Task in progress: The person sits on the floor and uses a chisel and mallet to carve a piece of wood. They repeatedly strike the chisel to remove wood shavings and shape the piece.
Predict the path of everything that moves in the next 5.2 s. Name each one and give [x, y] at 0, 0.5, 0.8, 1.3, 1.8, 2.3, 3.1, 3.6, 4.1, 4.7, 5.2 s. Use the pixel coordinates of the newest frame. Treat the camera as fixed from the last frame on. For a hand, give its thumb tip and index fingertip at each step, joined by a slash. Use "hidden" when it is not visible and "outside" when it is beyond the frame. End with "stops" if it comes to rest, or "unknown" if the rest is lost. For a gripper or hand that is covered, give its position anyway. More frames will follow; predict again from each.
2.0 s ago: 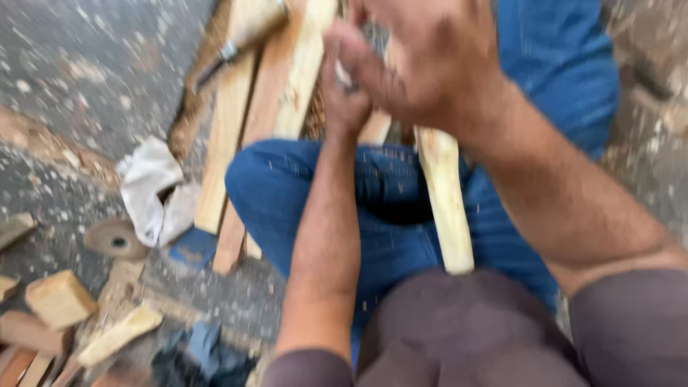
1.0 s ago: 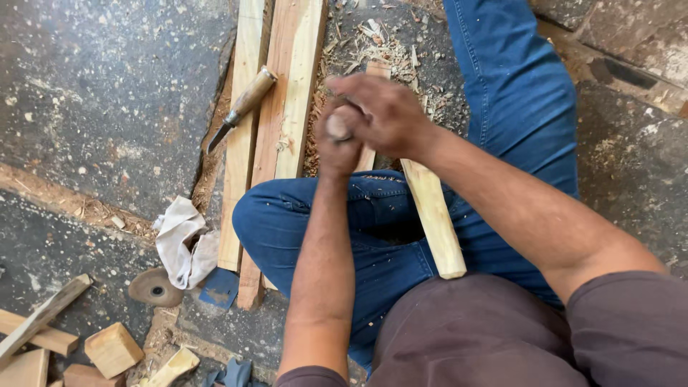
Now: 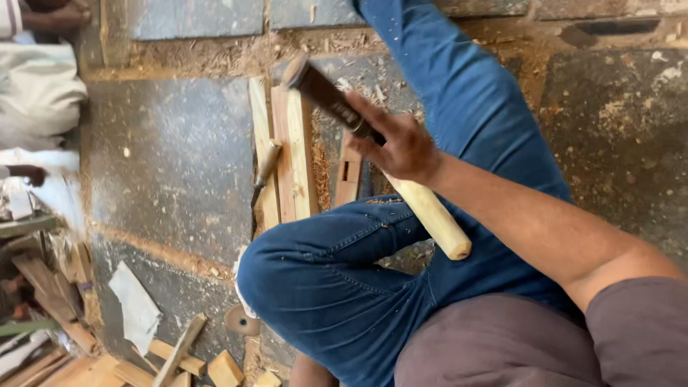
chisel with dark wooden handle: [342, 108] [336, 103] [339, 106] [356, 77] [398, 75] [388, 95] [339, 107] [389, 108] [392, 105] hidden hidden
pale wooden club mallet: [428, 210] [428, 210] [428, 210] [428, 210] [428, 210] [428, 210] [440, 141] [503, 86] [429, 95] [390, 135] [348, 144]
left hand: [269, 247]/[263, 241] [263, 237]/[257, 231] [275, 222]/[270, 216] [290, 227]/[285, 222] [282, 241]/[276, 237] [362, 110]/[343, 77] [368, 104]/[354, 103] [406, 117]/[392, 105] [410, 131]/[403, 105] [397, 129]/[394, 111] [382, 139]/[378, 117]
right hand: [350, 129]/[355, 75] [355, 143]/[350, 104] [355, 131]/[351, 89] [368, 112]/[372, 66] [397, 98]/[404, 74] [397, 98]/[384, 101] [435, 159]/[456, 95] [519, 147]/[516, 116] [438, 163]/[427, 110] [428, 174]/[431, 117] [394, 175]/[380, 117]

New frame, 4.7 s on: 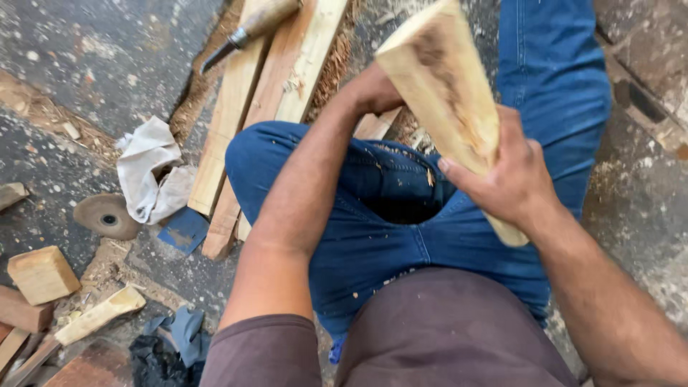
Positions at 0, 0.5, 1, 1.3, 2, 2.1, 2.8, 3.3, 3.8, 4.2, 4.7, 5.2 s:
chisel with dark wooden handle: hidden hidden [384, 69] [391, 61] [375, 52] [371, 42] [343, 40] [319, 39] [303, 25] [374, 27] outside outside
pale wooden club mallet: [451, 108] [418, 87] [483, 78] [538, 57] [463, 114] [470, 124] [413, 110] [465, 4] outside outside stops
short wood piece with mortise slot: [378, 124] [378, 124] [378, 124] [378, 124] [378, 124] [378, 124] [378, 124] [378, 124] [378, 124] [378, 124] [352, 19] [338, 9]
left hand: [425, 101]/[431, 80] [410, 102]/[426, 77] [398, 95]/[401, 77] [398, 85]/[401, 64] [389, 69]/[377, 48] [381, 48]/[371, 36] [392, 89]/[392, 69] [339, 48]/[325, 35] [323, 16]/[307, 10] [377, 62]/[344, 17] [345, 80]/[308, 49] [327, 71]/[288, 28]
right hand: [449, 167]/[488, 114] [426, 151]/[463, 82] [460, 137]/[508, 75] [465, 141]/[534, 84] [454, 167]/[486, 120] [463, 168]/[497, 117] [424, 157]/[447, 101] [452, 48]/[474, 21] [421, 28]/outside [390, 55]/[394, 34] [387, 24]/outside [393, 13]/outside

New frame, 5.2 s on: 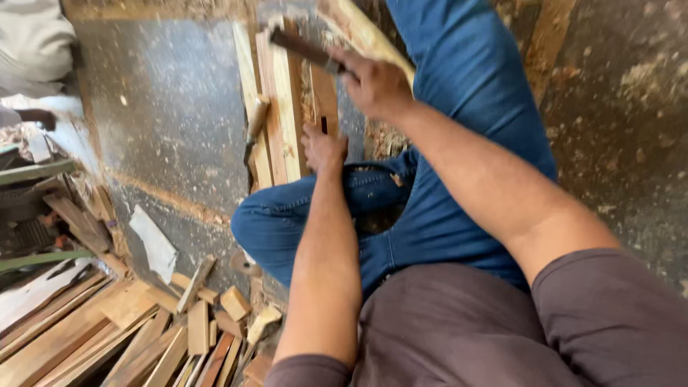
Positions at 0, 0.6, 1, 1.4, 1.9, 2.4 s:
chisel with dark wooden handle: [312, 54] [327, 61] [314, 144] [274, 158] [299, 136] [334, 137]
pale wooden club mallet: [365, 34] [365, 34] [365, 34] [365, 34] [377, 65] [360, 145]
short wood piece with mortise slot: [325, 105] [340, 135] [350, 124] stops
left hand: [345, 146]/[304, 135] [347, 160]/[334, 147] [301, 153]/[302, 111] [288, 137]/[279, 139] [297, 128]/[305, 126] [338, 128]/[341, 130]
right hand: [349, 90]/[337, 67] [345, 85]/[344, 51] [356, 156]/[336, 142] [423, 67]/[425, 25] [430, 72]/[434, 30] [422, 111]/[419, 65]

